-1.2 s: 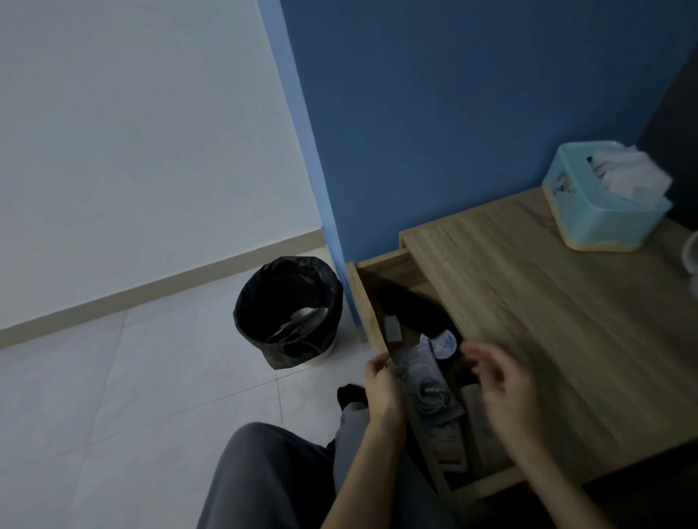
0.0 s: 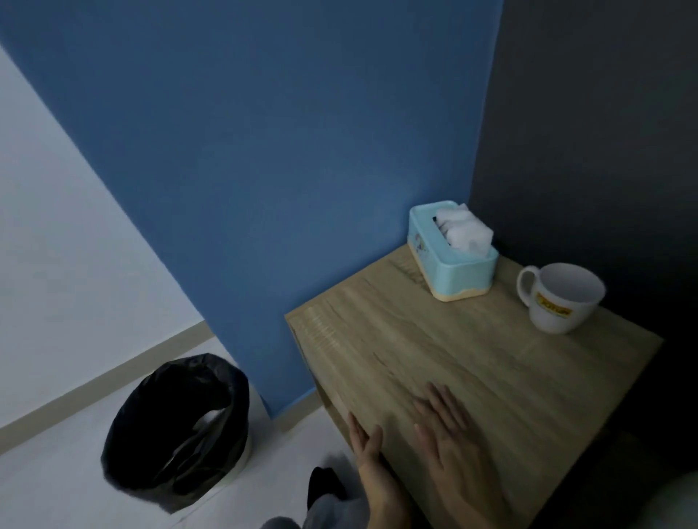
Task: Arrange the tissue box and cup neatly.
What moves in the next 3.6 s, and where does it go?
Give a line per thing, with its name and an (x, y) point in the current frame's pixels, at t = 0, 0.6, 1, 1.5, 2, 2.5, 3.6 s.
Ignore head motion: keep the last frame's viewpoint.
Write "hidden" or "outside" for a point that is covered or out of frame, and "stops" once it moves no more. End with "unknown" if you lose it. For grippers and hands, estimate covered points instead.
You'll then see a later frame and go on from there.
light blue tissue box: (452, 251) (452, 251) (455, 250) (469, 232) (470, 227) (471, 227) (442, 240)
white mug with yellow label: (564, 299) (564, 299) (561, 301) (562, 297) (549, 274) (540, 266) (518, 276)

